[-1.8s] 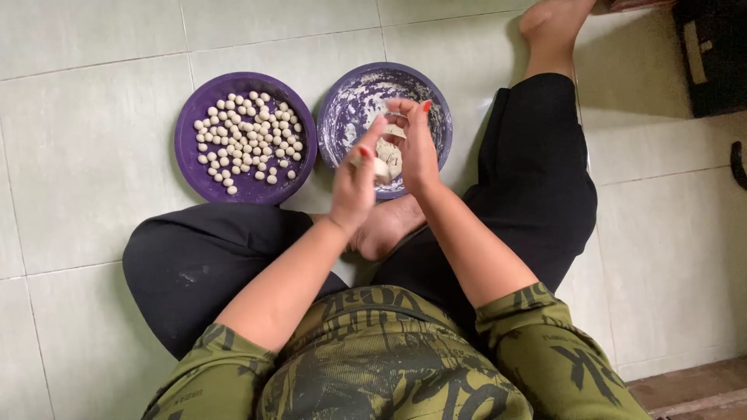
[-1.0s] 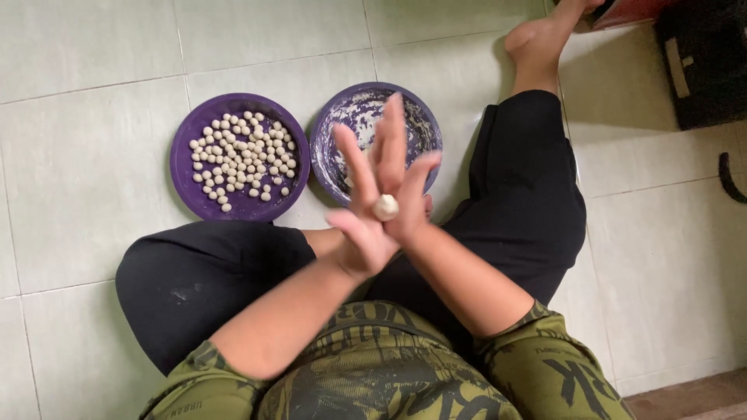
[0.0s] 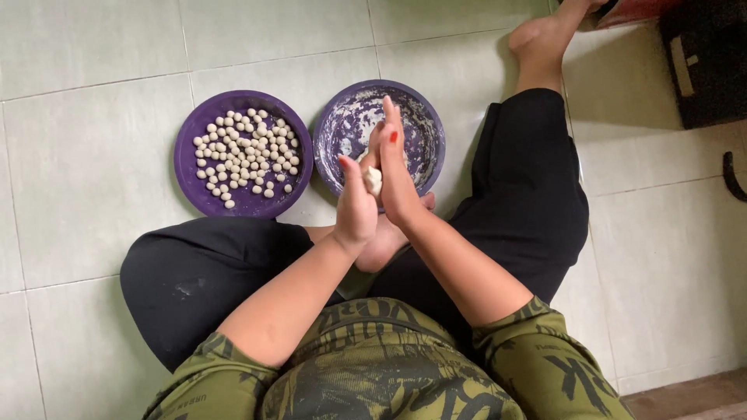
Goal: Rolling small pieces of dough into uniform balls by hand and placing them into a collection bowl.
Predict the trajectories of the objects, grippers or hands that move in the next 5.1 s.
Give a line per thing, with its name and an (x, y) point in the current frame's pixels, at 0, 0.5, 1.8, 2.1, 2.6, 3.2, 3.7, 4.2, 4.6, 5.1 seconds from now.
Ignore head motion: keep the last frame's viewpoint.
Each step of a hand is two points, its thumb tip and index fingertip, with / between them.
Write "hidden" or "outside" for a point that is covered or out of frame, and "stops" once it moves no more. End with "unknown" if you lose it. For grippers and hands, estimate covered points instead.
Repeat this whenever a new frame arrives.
dough rope: (372, 181) (338, 197) (355, 196) (377, 187) (348, 200) (369, 194) (359, 197) (354, 194) (362, 190) (346, 161)
left hand: (345, 162)/(381, 117) (278, 121)/(294, 83) (300, 135)/(314, 95) (327, 164)/(348, 126) (318, 128)/(311, 104) (288, 135)/(300, 102) (309, 147)/(329, 107) (312, 151)/(359, 131) (298, 147)/(357, 136) (302, 156)/(359, 130)
right hand: (397, 130)/(388, 98) (373, 200)/(341, 133) (381, 169)/(363, 123) (397, 129)/(395, 95) (376, 165)/(343, 121) (395, 141)/(373, 99) (401, 152)/(382, 109) (376, 147)/(373, 113) (351, 149)/(354, 125) (343, 163)/(327, 143)

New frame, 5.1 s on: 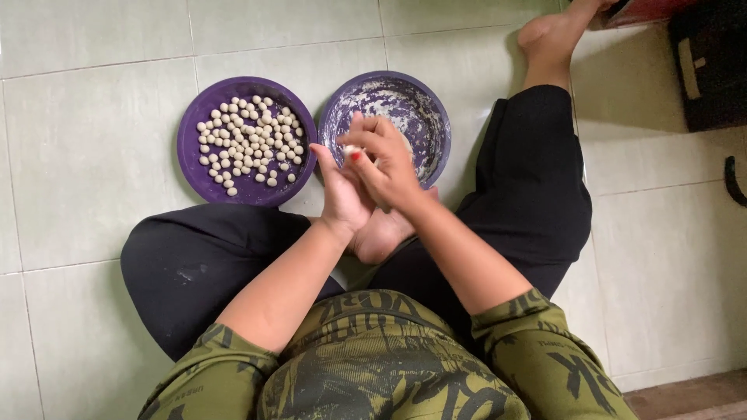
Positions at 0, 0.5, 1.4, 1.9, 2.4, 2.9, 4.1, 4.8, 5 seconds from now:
dough rope: (353, 155) (352, 171) (333, 174) (348, 174) (353, 172) (350, 140) (343, 160) (363, 161) (361, 166)
left hand: (309, 148)/(366, 124) (295, 156)/(349, 124) (314, 174)/(328, 146) (304, 145)/(364, 137) (316, 141)/(366, 138) (303, 126)/(354, 118) (315, 147)/(347, 124) (365, 156)/(370, 120) (323, 147)/(325, 116)
right hand: (351, 157)/(334, 137) (361, 162)/(375, 106) (353, 149)/(365, 97) (347, 139)/(356, 96) (369, 133)/(364, 101) (356, 161)/(356, 143) (375, 145)/(362, 110) (412, 121)/(384, 102) (351, 193)/(318, 133)

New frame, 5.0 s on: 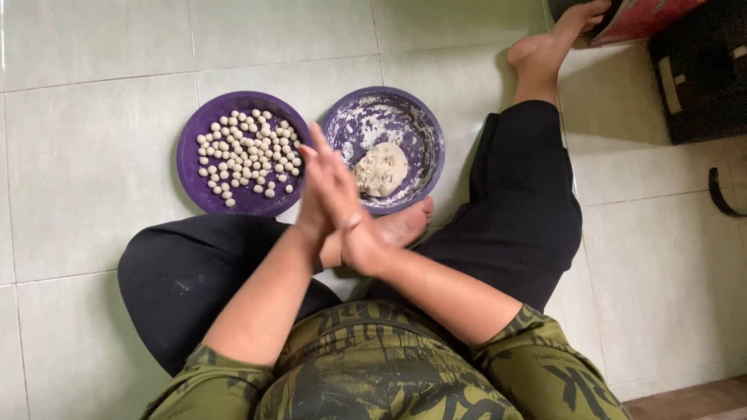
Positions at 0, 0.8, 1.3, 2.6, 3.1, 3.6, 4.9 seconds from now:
dough rope: (356, 176) (348, 192) (380, 220) (368, 184) (393, 178) hidden (384, 167)
small dough ball: hidden hidden hidden hidden (420, 128) (340, 180) hidden
left hand: (319, 158)/(320, 127) (307, 155)/(331, 127) (332, 152)/(383, 167) (386, 161)/(382, 166) (392, 158)/(389, 150) (311, 138)/(363, 134) (303, 192)/(328, 161)
right hand: (347, 204)/(314, 144) (379, 162)/(361, 123) (369, 137)/(349, 124) (388, 165)/(385, 163) (422, 125)/(417, 125) (351, 175)/(343, 177) (357, 239)/(330, 181)

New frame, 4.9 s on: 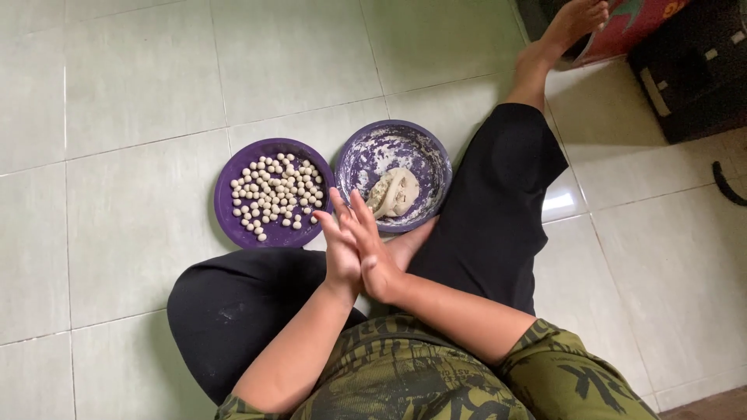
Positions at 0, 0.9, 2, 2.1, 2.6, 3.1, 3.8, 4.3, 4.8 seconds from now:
dough rope: (390, 194) (390, 194) (390, 194) (388, 194) (382, 194) (377, 194) (379, 205) (359, 225) (350, 256)
left hand: (317, 222)/(339, 192) (331, 216)/(335, 185) (322, 216)/(338, 185) (326, 216)/(342, 186) (334, 209)/(358, 208) (277, 202)/(277, 199) (339, 221)/(343, 218) (357, 228)/(361, 230) (361, 228)/(363, 236)

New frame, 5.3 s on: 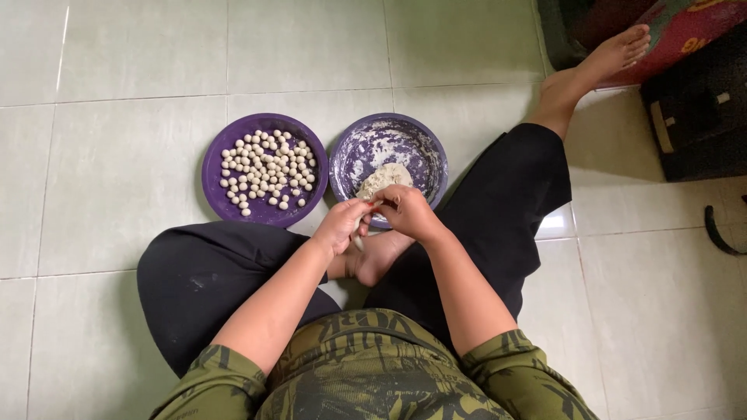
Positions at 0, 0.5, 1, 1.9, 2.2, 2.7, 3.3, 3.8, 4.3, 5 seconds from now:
dough rope: (358, 231) (383, 184) hidden hidden hidden hidden hidden hidden hidden hidden
left hand: (373, 202)/(372, 209) (386, 177)/(384, 178) (370, 154)/(388, 149) (369, 175)/(388, 172) (355, 166)/(372, 157) (356, 169)/(366, 148) (368, 172)/(377, 153) (357, 167)/(370, 148) (353, 169)/(367, 148) (355, 177)/(369, 157)
right hand: (377, 207)/(373, 199) (428, 156)/(427, 157) (385, 186)/(386, 183) (410, 177)/(386, 148) (392, 207)/(367, 169) (425, 183)/(397, 140) (433, 206)/(397, 147) (416, 226)/(384, 164) (405, 227)/(381, 170) (408, 212)/(393, 153)

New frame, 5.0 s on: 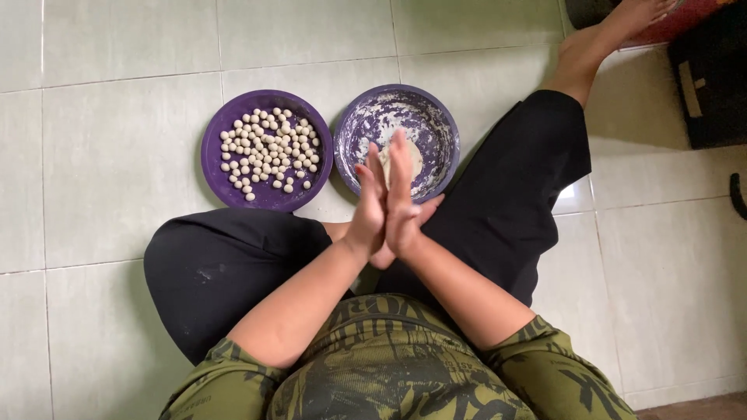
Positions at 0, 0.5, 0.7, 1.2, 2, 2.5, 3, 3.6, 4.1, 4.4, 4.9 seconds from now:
dough rope: hidden (387, 178) (387, 178) (390, 177) (393, 178) (392, 178) (379, 202) (386, 192) (406, 169) (402, 181) hidden
small dough piece: hidden hidden hidden hidden hidden hidden hidden hidden (430, 151) (411, 169) hidden
left hand: (353, 164)/(367, 142) (314, 166)/(334, 167) (276, 155)/(291, 150) (321, 177)/(325, 175) (327, 183)/(328, 178) (356, 197)/(356, 188) (379, 195)/(384, 199) (387, 183)/(389, 185) (408, 157)/(404, 154) (389, 150)/(392, 146) (345, 158)/(379, 157)
right hand: (409, 203)/(392, 139) (405, 156)/(404, 139) (412, 158)/(419, 142) (396, 167)/(410, 148) (412, 183)/(412, 167) (395, 185)/(401, 174) (381, 205)/(379, 193) (389, 187)/(392, 181) (432, 153)/(426, 148) (411, 167)/(415, 163) (381, 183)/(370, 173)

